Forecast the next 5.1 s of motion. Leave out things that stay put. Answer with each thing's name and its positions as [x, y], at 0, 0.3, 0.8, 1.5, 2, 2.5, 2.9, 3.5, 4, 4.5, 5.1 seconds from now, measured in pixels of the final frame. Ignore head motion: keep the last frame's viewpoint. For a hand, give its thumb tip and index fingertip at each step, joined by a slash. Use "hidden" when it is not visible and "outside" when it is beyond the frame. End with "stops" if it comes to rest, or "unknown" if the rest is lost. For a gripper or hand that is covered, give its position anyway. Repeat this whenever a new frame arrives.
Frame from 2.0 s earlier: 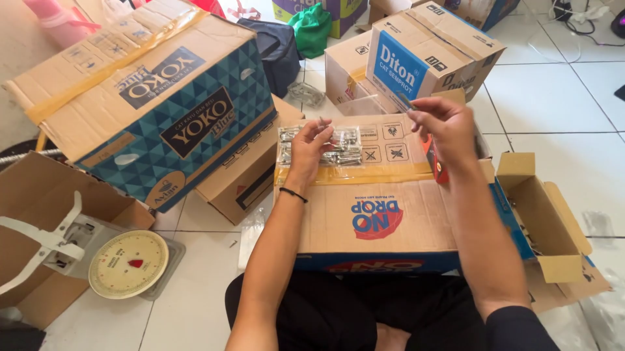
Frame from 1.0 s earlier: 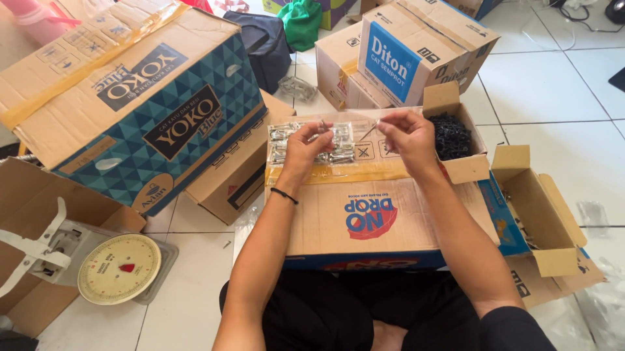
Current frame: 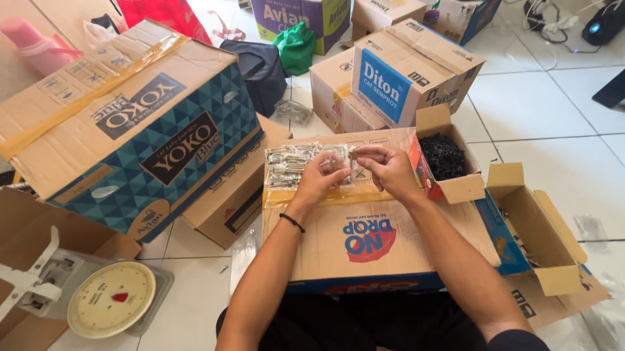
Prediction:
clear plastic bag of screws: [342, 162] [343, 163] [338, 161] [336, 159] [338, 155] [339, 157] [329, 158] [338, 163] [338, 162] [345, 174] [346, 175]
left hand: [350, 173]/[342, 160] [350, 171]/[342, 157] [341, 161]/[341, 154] [337, 171]/[335, 156] [339, 164]/[333, 150] [337, 167]/[331, 152] [325, 165]/[321, 154] [340, 164]/[336, 154] [333, 149]/[336, 148] [341, 166]/[343, 159] [340, 173]/[342, 167]
right hand: [361, 161]/[359, 152] [363, 159]/[356, 152] [360, 157]/[355, 152] [359, 163]/[353, 158] [367, 156]/[361, 148] [366, 152]/[362, 145] [367, 154]/[365, 146] [380, 211]/[377, 206] [357, 227]/[362, 206] [376, 246]/[380, 241] [379, 293]/[374, 292]

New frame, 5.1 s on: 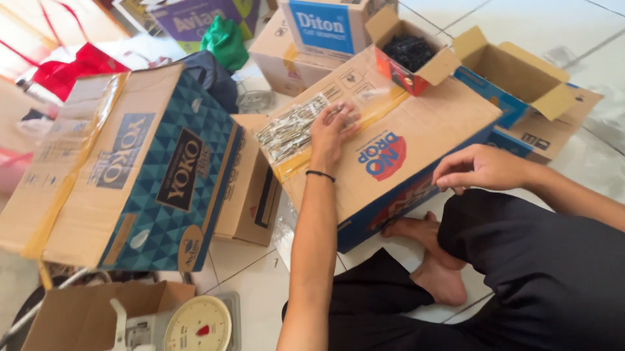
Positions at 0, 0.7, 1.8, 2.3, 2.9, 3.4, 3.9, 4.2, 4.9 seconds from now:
clear plastic bag of screws: [352, 110] [356, 101] [363, 96] [365, 93] [368, 97] [371, 104] [368, 105] [364, 105] [356, 97]
long metal screw: hidden hidden [519, 31] [434, 40] [395, 90] [390, 98] [405, 80] [415, 68] [441, 36]
left hand: [346, 110]/[344, 105] [350, 102]/[348, 96] [357, 97]/[355, 89] [361, 95]/[355, 84] [371, 103]/[363, 88] [376, 106]/[367, 93] [367, 110]/[360, 99] [365, 107]/[360, 100] [355, 99]/[352, 95]
right hand: [442, 182]/[435, 187] [577, 63]/[568, 70] [533, 35]/[525, 31] [447, 24]/[445, 22] [408, 83]/[405, 77] [405, 90]/[400, 83] outside outside [462, 25]/[457, 17]

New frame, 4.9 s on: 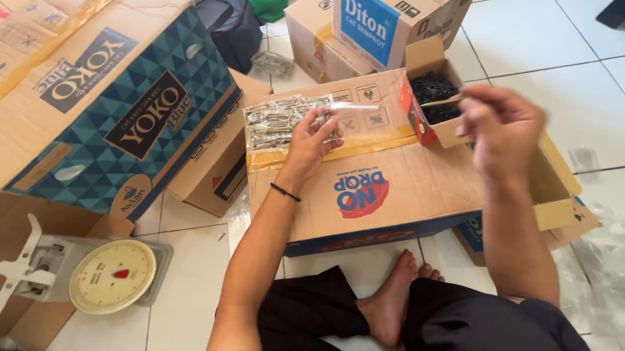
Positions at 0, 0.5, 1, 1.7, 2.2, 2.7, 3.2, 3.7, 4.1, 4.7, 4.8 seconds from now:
long metal screw: [440, 101] [395, 122] [414, 110] [385, 126] [374, 131] [400, 107] [364, 129] [358, 133] hidden hidden hidden
left hand: [336, 121]/[336, 114] [335, 123]/[332, 112] [343, 129]/[336, 115] [346, 130]/[338, 118] [346, 131]/[339, 117] [339, 126]/[333, 112] [343, 129]/[337, 113] [345, 132]/[338, 123] [348, 139]/[337, 123] stops
right hand: [466, 101]/[463, 90] [404, 134]/[390, 121] [406, 118]/[412, 103] [382, 129]/[383, 119] [370, 134]/[371, 125] [395, 111]/[407, 93] [364, 124]/[367, 116] [372, 120]/[370, 134] [359, 141]/[362, 135] [364, 139]/[373, 139] [366, 139]/[366, 131]

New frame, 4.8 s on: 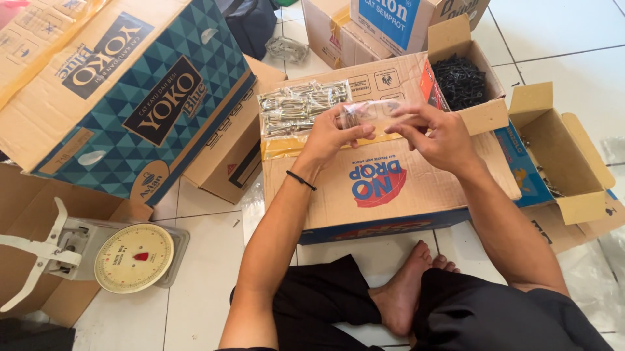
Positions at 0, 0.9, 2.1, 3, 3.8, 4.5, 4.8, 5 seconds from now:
clear plastic bag of screws: [361, 115] [365, 115] [365, 120] [371, 117] [370, 112] [375, 113] stops
long metal screw: hidden hidden hidden hidden [581, 98] [466, 101] [441, 98] [433, 105]
left hand: [372, 131]/[364, 108] [367, 126]/[364, 115] [358, 114]/[356, 119] [355, 100]/[368, 109] [354, 96]/[367, 103] [357, 95]/[366, 105] [361, 99]/[372, 105] [364, 99]/[377, 107]
right hand: [393, 128]/[394, 119] [398, 121]/[395, 113] [578, 144]/[559, 139] [554, 159]/[551, 169] [586, 111]/[595, 91] [462, 111]/[462, 99] [437, 106]/[447, 103] [433, 108]/[440, 95]

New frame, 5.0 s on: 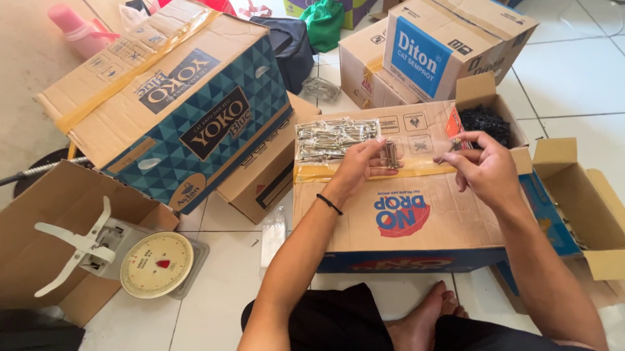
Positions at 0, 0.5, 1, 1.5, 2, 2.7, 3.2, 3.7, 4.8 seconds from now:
long metal screw: [447, 151] [452, 148] [421, 157] hidden hidden hidden hidden hidden hidden
left hand: [384, 140]/[395, 148] [385, 141]/[393, 146] [385, 141]/[394, 147] [396, 156]/[398, 153] [400, 167]/[392, 156] [381, 149]/[386, 148] [373, 131]/[391, 143] [372, 128]/[394, 143] [372, 126]/[394, 141]
right hand: [448, 154]/[455, 143] [447, 151]/[463, 143] [455, 152]/[433, 143] [430, 178]/[417, 152] [424, 187]/[408, 163] [609, 149]/[596, 149] [549, 214]/[543, 212] [547, 198]/[548, 204] [468, 200]/[469, 195]

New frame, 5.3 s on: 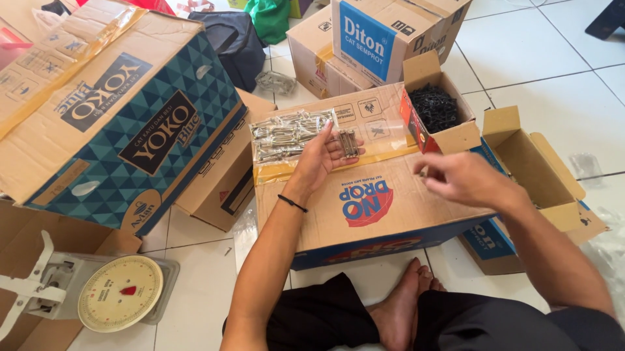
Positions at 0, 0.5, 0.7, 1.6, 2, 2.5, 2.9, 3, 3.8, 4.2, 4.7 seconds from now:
clear plastic bag of screws: [354, 142] [357, 142] [357, 141] [362, 146] [361, 147] [365, 150] [360, 146] [360, 150] [359, 149] [356, 149] [358, 154]
long metal screw: [421, 174] [447, 156] [427, 165] [411, 147] [390, 151] [376, 155] hidden hidden hidden hidden hidden
left hand: [329, 121]/[355, 134] [333, 121]/[357, 134] [333, 120]/[358, 133] [333, 124]/[359, 138] [335, 127]/[361, 140] [363, 155]/[367, 142] [364, 158]/[361, 142] [367, 158]/[360, 145] [370, 159]/[364, 142] stops
right hand: [425, 184]/[414, 171] [450, 145]/[442, 146] [428, 168]/[426, 159] [420, 140]/[422, 129] [411, 145]/[401, 141] [409, 159]/[383, 144] [380, 185]/[370, 140] [381, 183]/[371, 143] [376, 175]/[368, 150] [378, 173]/[368, 156] [398, 159]/[385, 142]

